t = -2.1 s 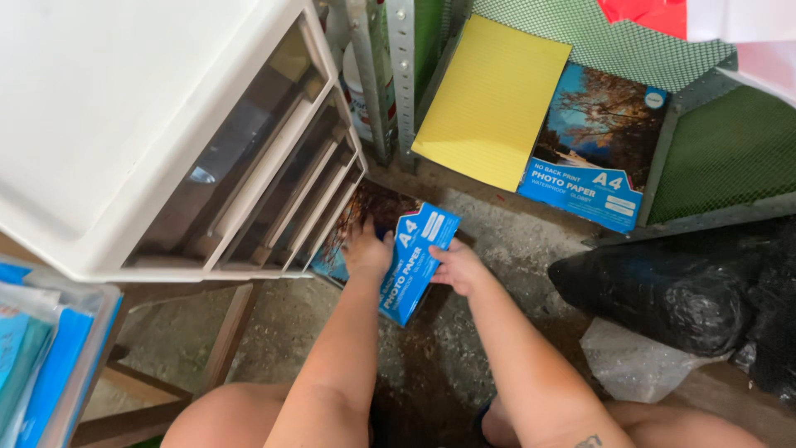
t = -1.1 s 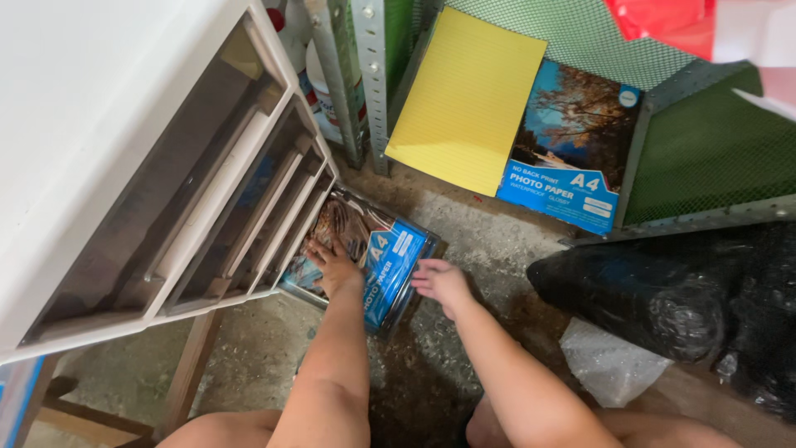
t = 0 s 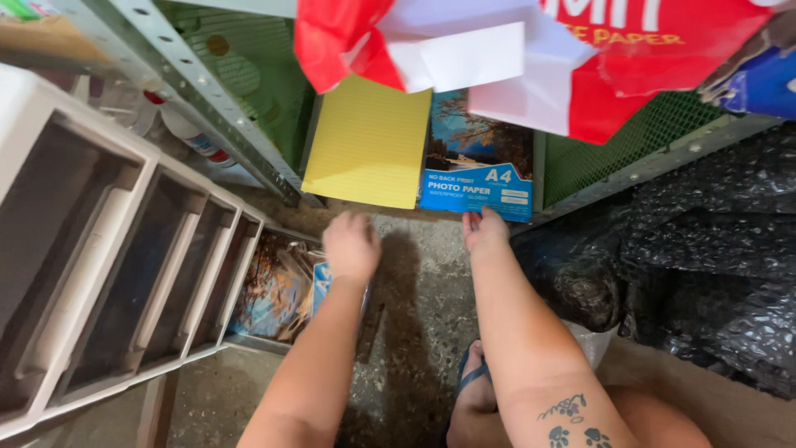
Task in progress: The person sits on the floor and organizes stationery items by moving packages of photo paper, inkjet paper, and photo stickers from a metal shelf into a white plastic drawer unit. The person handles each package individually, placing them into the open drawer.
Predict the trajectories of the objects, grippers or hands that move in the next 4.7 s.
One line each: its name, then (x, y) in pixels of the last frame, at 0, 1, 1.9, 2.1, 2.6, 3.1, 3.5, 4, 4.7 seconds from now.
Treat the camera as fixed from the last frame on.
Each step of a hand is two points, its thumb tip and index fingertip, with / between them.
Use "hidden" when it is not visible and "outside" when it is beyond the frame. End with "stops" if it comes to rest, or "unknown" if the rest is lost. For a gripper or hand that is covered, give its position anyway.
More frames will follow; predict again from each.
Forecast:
blue A4 photo paper pack: (480, 149) (489, 148) (441, 200) (387, 258) (304, 304) stops
left hand: (373, 239)/(369, 232) (464, 176)/(474, 166) (467, 310)/(458, 302) (430, 325)/(432, 332) (357, 317)/(356, 316) (358, 311)/(358, 311) (332, 315)/(334, 313) (338, 313)/(340, 310) (337, 318)/(288, 295)
right hand: (490, 209)/(485, 212) (525, 165)/(524, 169) (493, 224)/(495, 213) (438, 258)/(441, 246) (352, 296)/(351, 284) (349, 295)/(346, 284) (331, 293)/(342, 282) (357, 310)/(360, 299) (353, 315)/(367, 291)

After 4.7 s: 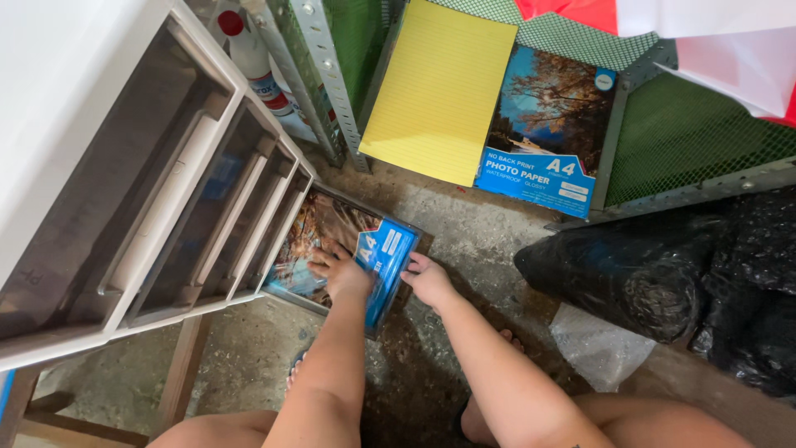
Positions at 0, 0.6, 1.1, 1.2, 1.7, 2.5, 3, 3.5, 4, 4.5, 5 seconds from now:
blue A4 photo paper pack: (547, 129) (547, 129) (547, 129) (547, 129) (547, 129) (592, 125) (508, 169) (401, 263) (358, 265) (345, 263) (345, 260)
left hand: (378, 278)/(333, 248) (384, 279)/(403, 264) (410, 239)/(409, 233) (419, 235)/(417, 230) (459, 229)/(460, 223) (484, 214)/(481, 200) (436, 192)/(412, 195) (341, 300)/(344, 306) (328, 288)/(305, 285) (360, 287)/(325, 261) (372, 287)/(328, 258)
right hand: (398, 278)/(412, 257) (525, 204)/(523, 201) (553, 197)/(545, 199) (557, 198)/(549, 202) (564, 199)/(555, 205) (633, 158)/(649, 153) (578, 201)/(584, 194) (454, 268)/(454, 253) (402, 271)/(406, 262) (384, 275)/(409, 252) (378, 281)/(385, 265)

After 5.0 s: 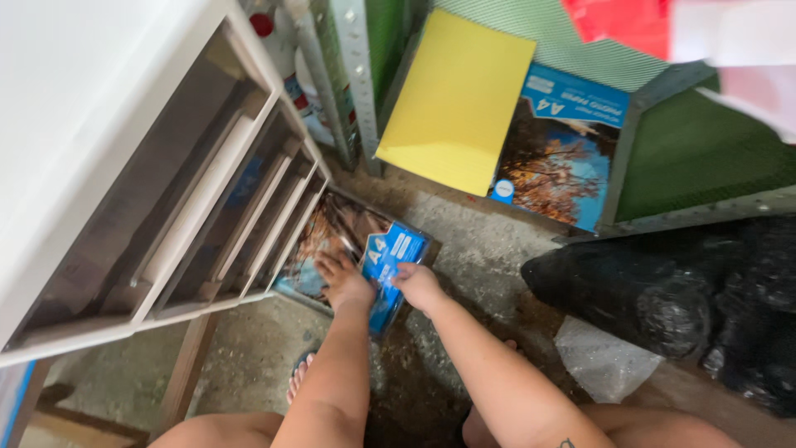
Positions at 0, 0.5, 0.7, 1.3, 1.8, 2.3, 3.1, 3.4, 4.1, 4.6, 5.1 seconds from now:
blue A4 photo paper pack: (560, 147) (560, 147) (560, 147) (562, 179) (590, 150) (632, 142) (420, 257) (376, 266) (344, 261) stops
left hand: (379, 286)/(338, 256) (541, 219)/(541, 211) (556, 198)/(557, 197) (544, 195)/(554, 181) (573, 176)/(585, 163) (593, 224)/(602, 215) (484, 339)/(465, 295) (448, 340)/(430, 301) (399, 302)/(376, 278) (375, 293)/(363, 273) (378, 289)/(376, 278)
right hand: (387, 280)/(394, 265) (565, 211)/(564, 205) (569, 207)/(569, 210) (580, 200)/(596, 208) (614, 170)/(646, 176) (652, 206)/(680, 196) (488, 278)/(487, 253) (445, 286)/(445, 264) (395, 273)/(404, 257) (392, 282)/(401, 271) (393, 289)/(400, 277)

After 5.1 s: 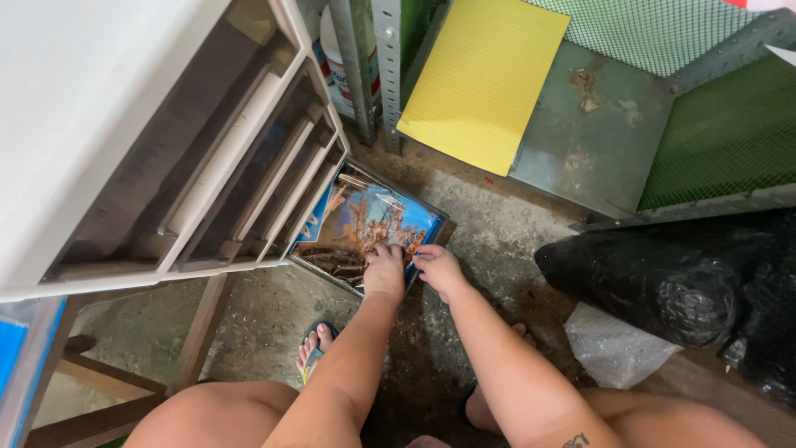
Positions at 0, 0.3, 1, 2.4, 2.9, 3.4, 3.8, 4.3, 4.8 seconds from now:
blue A4 photo paper pack: (367, 230) (369, 240) (366, 234) (517, 254) (511, 246) (515, 257) (487, 241) (430, 247) (372, 234)
blue A4 photo paper pack: hidden hidden hidden (359, 239) (361, 232) (357, 230) (350, 231) (316, 235) hidden
left hand: (394, 261)/(392, 250) (385, 266)/(382, 254) (384, 264)/(380, 243) (395, 277)/(398, 270) (408, 278)/(404, 274) (390, 283)/(390, 257) (379, 283)/(387, 273) (345, 237)/(345, 228) (379, 255)/(355, 230)
right hand: (409, 262)/(415, 251) (434, 262)/(434, 253) (384, 265)/(384, 255) (596, 251)/(594, 236) (595, 245)/(591, 230) (591, 249)/(583, 236) (561, 241)/(555, 225) (478, 249)/(483, 240) (403, 252)/(415, 245)

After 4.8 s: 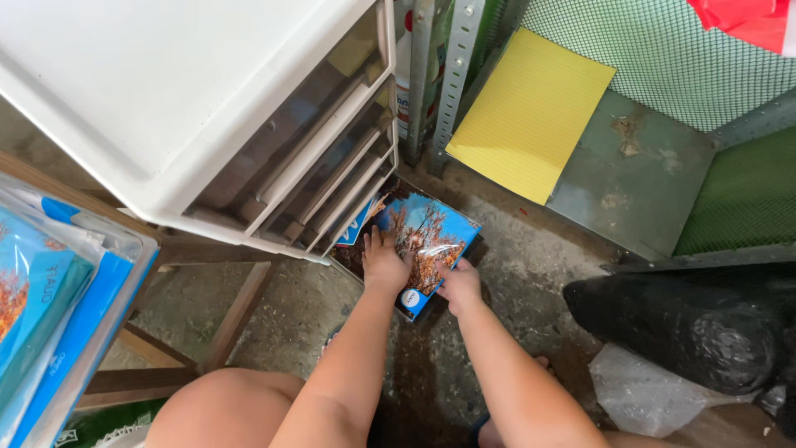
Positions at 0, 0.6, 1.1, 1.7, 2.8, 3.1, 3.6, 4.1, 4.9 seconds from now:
blue A4 photo paper pack: (408, 243) (408, 249) (405, 248) (392, 243) (392, 243) (392, 243) (392, 243) hidden hidden
yellow lined paper pad: (531, 115) (531, 115) (531, 115) (531, 115) (540, 166) (554, 188) (525, 266) (422, 264) (398, 246)
left hand: (413, 262)/(393, 237) (391, 273)/(383, 242) (403, 282)/(389, 248) (462, 167)/(437, 164) (483, 207)/(481, 201) (499, 222)/(499, 228) (448, 268)/(445, 273) (384, 284)/(354, 290) (395, 291)/(383, 253)
right hand: (436, 263)/(447, 258) (440, 287)/(459, 254) (431, 293)/(444, 282) (548, 191)/(548, 202) (548, 239)/(559, 239) (594, 248)/(607, 238) (612, 306)/(605, 278) (482, 290)/(487, 276) (439, 273)/(469, 253)

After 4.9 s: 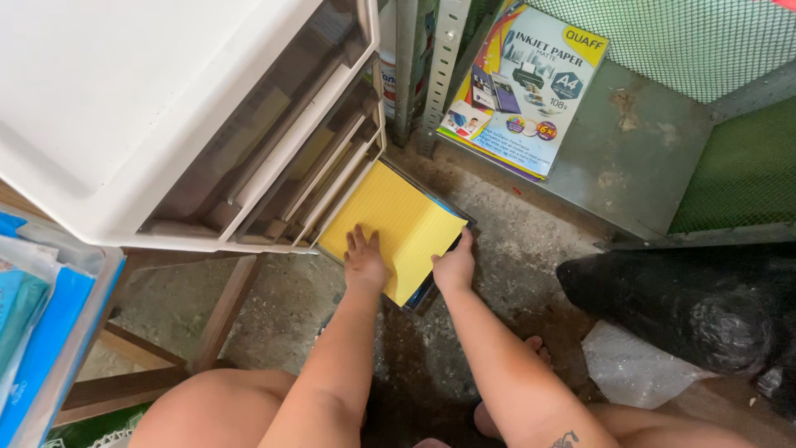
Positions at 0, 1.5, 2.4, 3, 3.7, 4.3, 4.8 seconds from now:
Quaff inkjet paper pack: (524, 90) (524, 90) (535, 85) (535, 83) (656, 149) (643, 155) (643, 155)
left hand: (389, 277)/(376, 238) (421, 295)/(422, 258) (503, 139)/(476, 141) (484, 135)/(469, 140) (584, 193)/(565, 192) (582, 205)/(561, 197) (466, 146)/(444, 139)
right hand: (435, 257)/(465, 236) (476, 231)/(474, 229) (533, 162)/(555, 163) (550, 165)/(562, 163) (689, 223)/(711, 226) (639, 227)/(637, 242) (548, 181)/(562, 178)

